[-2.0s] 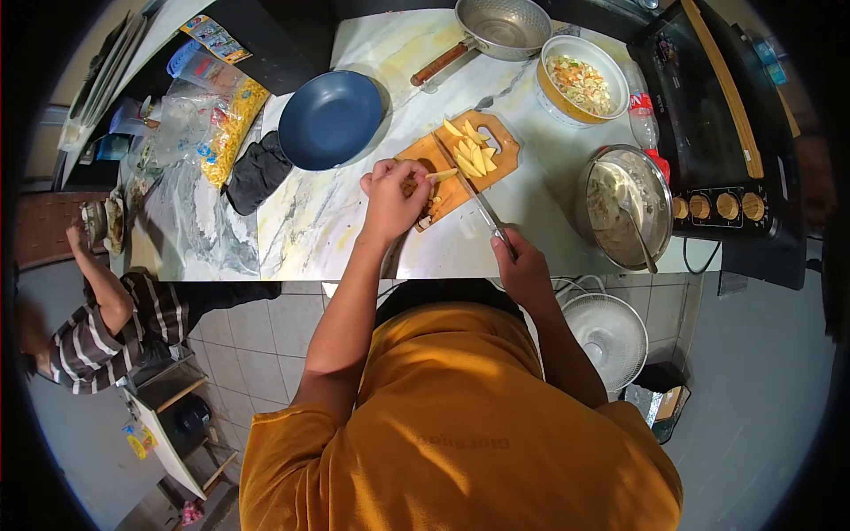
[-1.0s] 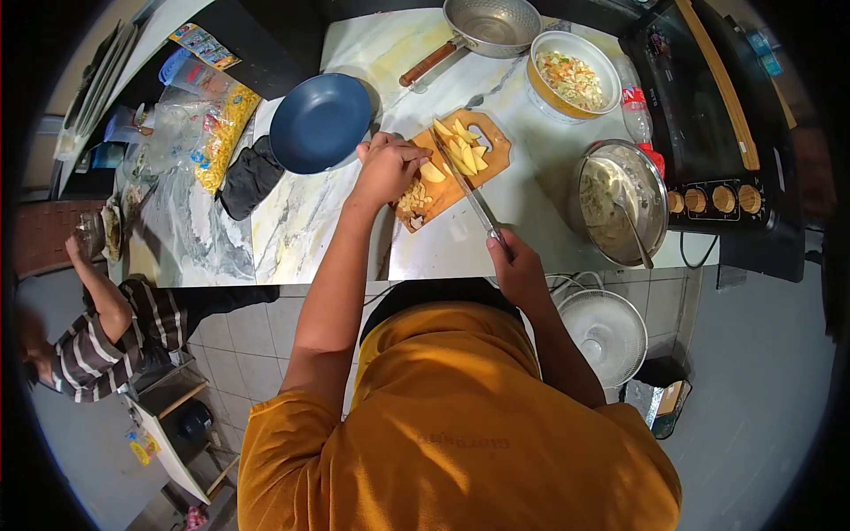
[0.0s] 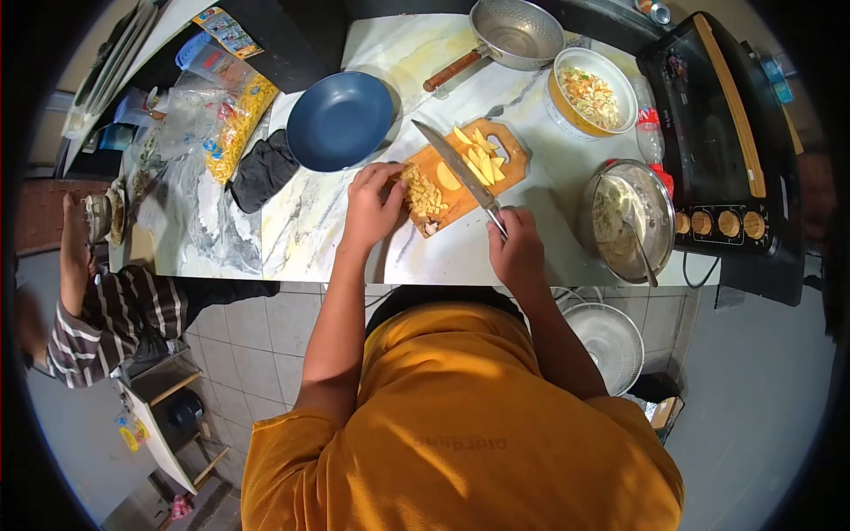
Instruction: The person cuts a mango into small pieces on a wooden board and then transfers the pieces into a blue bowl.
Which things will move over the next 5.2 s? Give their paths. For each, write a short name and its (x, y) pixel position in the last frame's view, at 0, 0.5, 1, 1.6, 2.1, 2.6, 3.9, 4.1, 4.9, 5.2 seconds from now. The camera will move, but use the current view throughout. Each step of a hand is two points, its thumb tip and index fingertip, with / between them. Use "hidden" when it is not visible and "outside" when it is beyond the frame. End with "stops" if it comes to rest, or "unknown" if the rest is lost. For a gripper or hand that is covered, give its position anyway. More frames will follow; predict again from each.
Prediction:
kitchen knife: (465, 178) (450, 174) (415, 165) stops
handful of diced mango: (424, 195) (424, 195) (421, 194) (423, 194) (425, 194) (430, 190) (351, 137) stops
left hand: (403, 183)/(402, 169) (391, 196)/(398, 168) (404, 209)/(409, 173) (411, 203)/(418, 185) (417, 200)/(420, 188) (423, 196)/(424, 187) (339, 137)/(340, 126) (346, 153)/(350, 139) (408, 206)/(408, 180) (406, 200)/(408, 168)
right hand: (491, 223)/(499, 217) (481, 222)/(494, 202) (420, 215)/(430, 185) (424, 208)/(430, 184) (428, 199)/(433, 193) (435, 194)/(441, 192) (357, 133)/(357, 130) (387, 138)/(383, 125) (440, 209)/(446, 190) (440, 206)/(441, 188)

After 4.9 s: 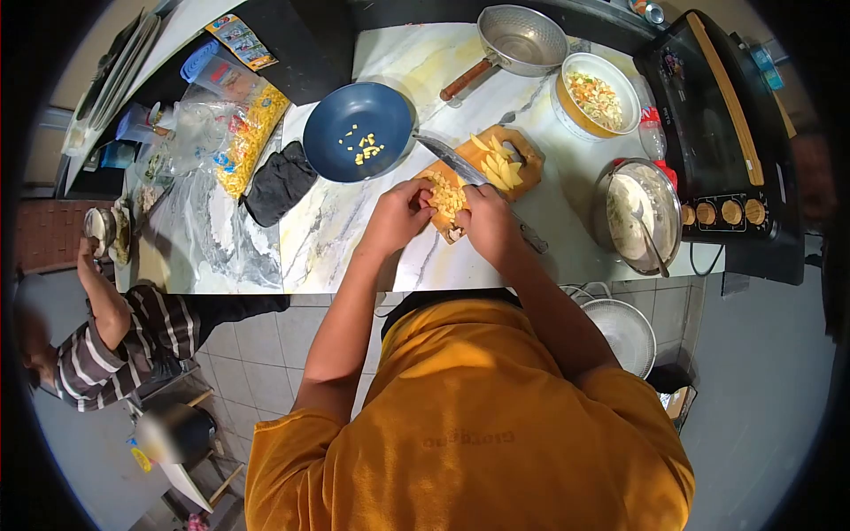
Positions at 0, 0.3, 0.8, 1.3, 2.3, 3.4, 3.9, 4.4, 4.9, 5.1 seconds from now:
handful of diced mango: (446, 198) (444, 195) (444, 194) (443, 194) (445, 196) (445, 193) (445, 188) (377, 146) stops
left hand: (432, 213)/(430, 188) (429, 208)/(429, 177) (438, 210)/(436, 179) (439, 202)/(438, 189) (433, 213)/(436, 187) (441, 201)/(440, 190) (439, 197)/(440, 190) (373, 157)/(374, 150) (361, 149)/(362, 143) (362, 149)/(360, 145)
right hand: (462, 215)/(467, 196) (462, 212)/(463, 195) (449, 213)/(456, 193) (448, 207)/(454, 195) (452, 218)/(456, 183) (453, 198)/(457, 196) (454, 194)/(458, 190) (383, 146)/(385, 145) (378, 133)/(376, 135) (384, 138)/(380, 136)

